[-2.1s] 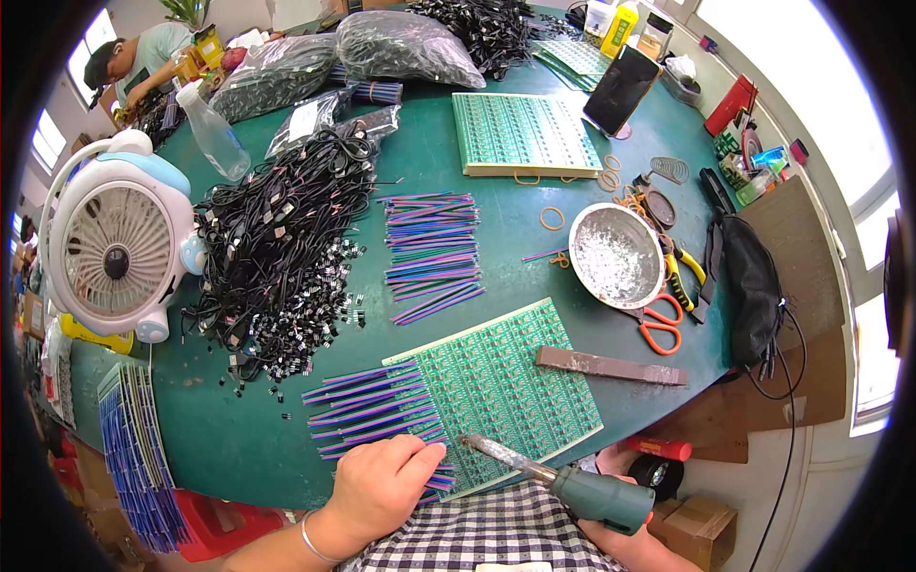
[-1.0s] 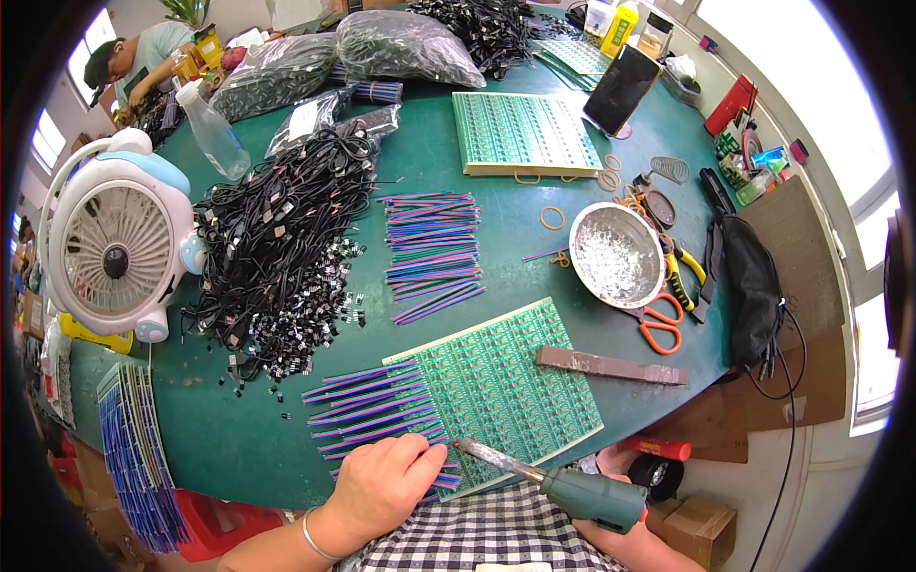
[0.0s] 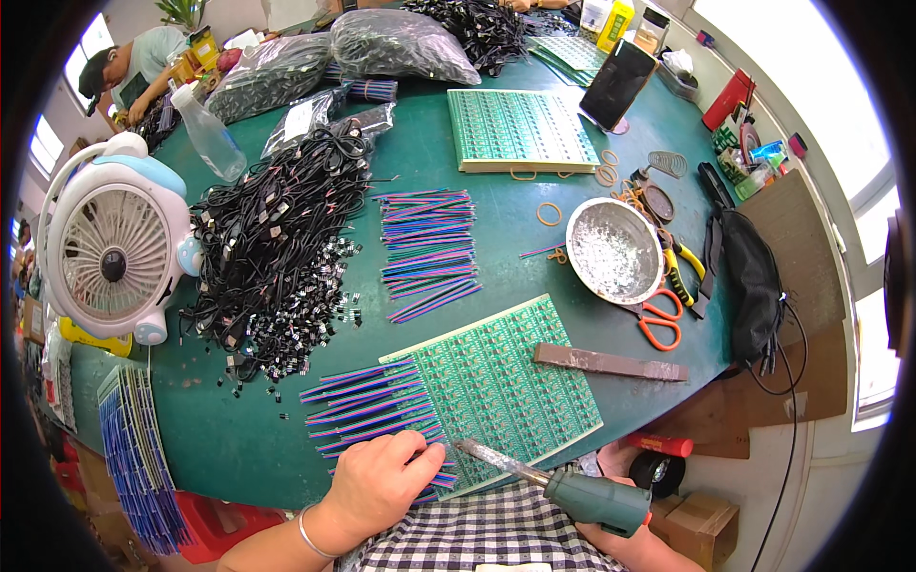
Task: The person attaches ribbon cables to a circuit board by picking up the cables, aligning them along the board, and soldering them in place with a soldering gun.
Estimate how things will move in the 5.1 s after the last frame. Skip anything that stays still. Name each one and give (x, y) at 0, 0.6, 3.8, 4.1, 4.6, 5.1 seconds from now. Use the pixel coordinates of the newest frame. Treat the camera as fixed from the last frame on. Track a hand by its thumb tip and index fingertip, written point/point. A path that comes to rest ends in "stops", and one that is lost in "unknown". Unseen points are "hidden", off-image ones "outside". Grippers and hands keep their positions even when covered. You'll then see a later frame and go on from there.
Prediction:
green soldering gun: (580, 495) (580, 496) (660, 437) (637, 453) (616, 455) (613, 489)
small bunch of multicolored ribbon cables: (438, 482) (436, 483) hidden (439, 497) (393, 467) (439, 490)
left hand: (428, 468)/(437, 452) (428, 467)/(437, 452) (158, 500)/(140, 427) (442, 487)/(454, 466) (427, 476)/(425, 459) (430, 480)/(442, 461)
right hand: (569, 517)/(568, 498) (570, 517)/(568, 500) (645, 470)/(638, 439) (622, 486)/(626, 449) (602, 488)/(605, 443) (588, 520)/(591, 481)

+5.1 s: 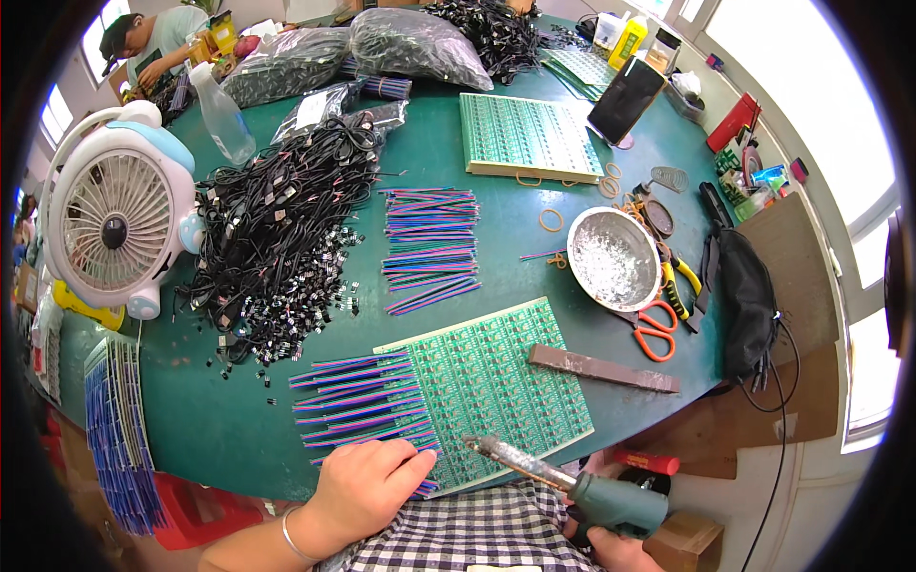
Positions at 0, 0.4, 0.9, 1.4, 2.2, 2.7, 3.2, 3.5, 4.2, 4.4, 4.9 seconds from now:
green soldering gun: (601, 498) (579, 508) (576, 508) (573, 508) (578, 513) (570, 515) (592, 495) (568, 507) (561, 506) (587, 497) (682, 392)
left hand: (416, 477)/(429, 458) (417, 478)/(432, 458) (419, 475)/(431, 456) (418, 476)/(432, 458) (419, 478)/(431, 459) (421, 478)/(431, 461) (420, 477)/(429, 458) (419, 477)/(426, 460) (420, 477)/(426, 461) (419, 477)/(426, 461) (387, 463)/(404, 448)
right hand: (574, 528)/(579, 489) (552, 536)/(571, 494) (548, 537)/(566, 497) (548, 538)/(569, 492) (550, 539)/(572, 500) (555, 541)/(569, 496) (573, 519)/(570, 495) (559, 528)/(558, 510) (557, 526)/(556, 509) (575, 519)/(578, 495) (668, 423)/(668, 388)

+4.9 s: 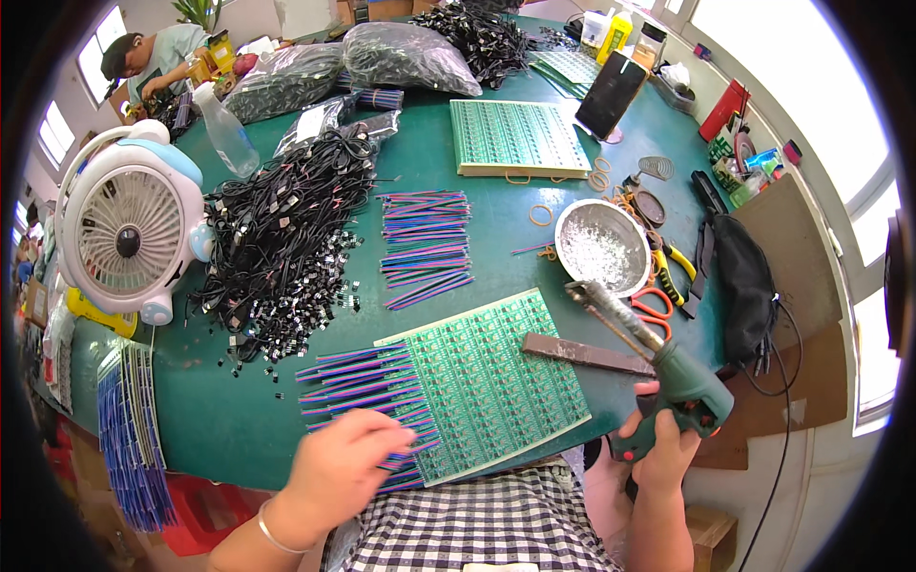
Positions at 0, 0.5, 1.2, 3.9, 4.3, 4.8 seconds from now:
green soldering gun: (678, 376) (642, 399) (627, 458) (574, 507) stops
small bunch of multicolored ribbon cables: (431, 480) (426, 482) (393, 465) (437, 477) stops
left hand: (389, 452)/(405, 435) (438, 468)/(451, 449) (420, 471)/(412, 458) (426, 474)/(433, 457) stops
right hand: (664, 407)/(664, 373) (625, 439)/(626, 399) (609, 494)/(609, 453) (550, 537)/(568, 496) stops

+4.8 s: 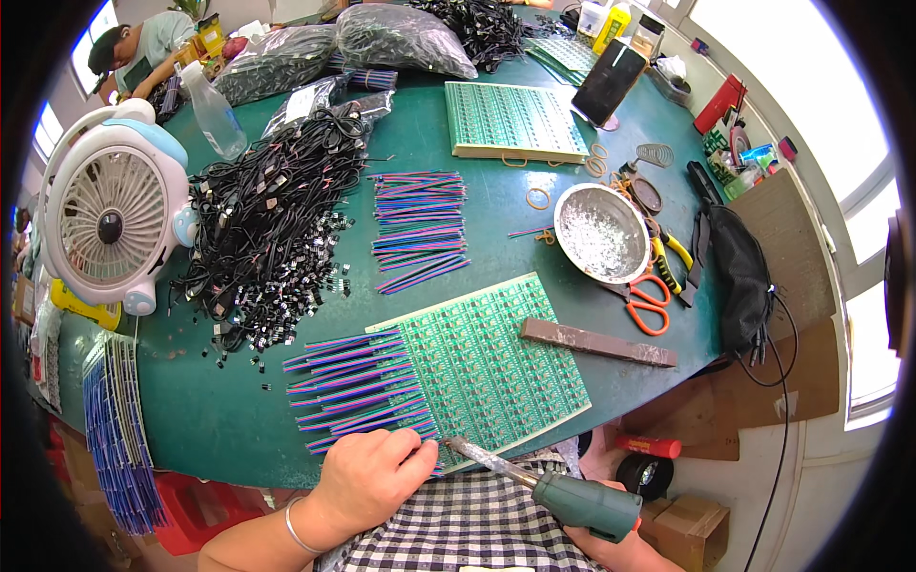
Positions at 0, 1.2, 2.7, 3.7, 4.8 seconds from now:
green soldering gun: (567, 498) (641, 428) (589, 496) (572, 502) (574, 505)
small bunch of multicolored ribbon cables: (435, 470) (431, 465) (426, 491) stops
left hand: (421, 467)/(429, 450) (436, 478)/(447, 456) (423, 478)/(431, 460) stops
right hand: (550, 527)/(566, 487) (610, 464)/(627, 428) (576, 527)/(588, 484) (567, 524)/(562, 508) (564, 526)/(563, 511)

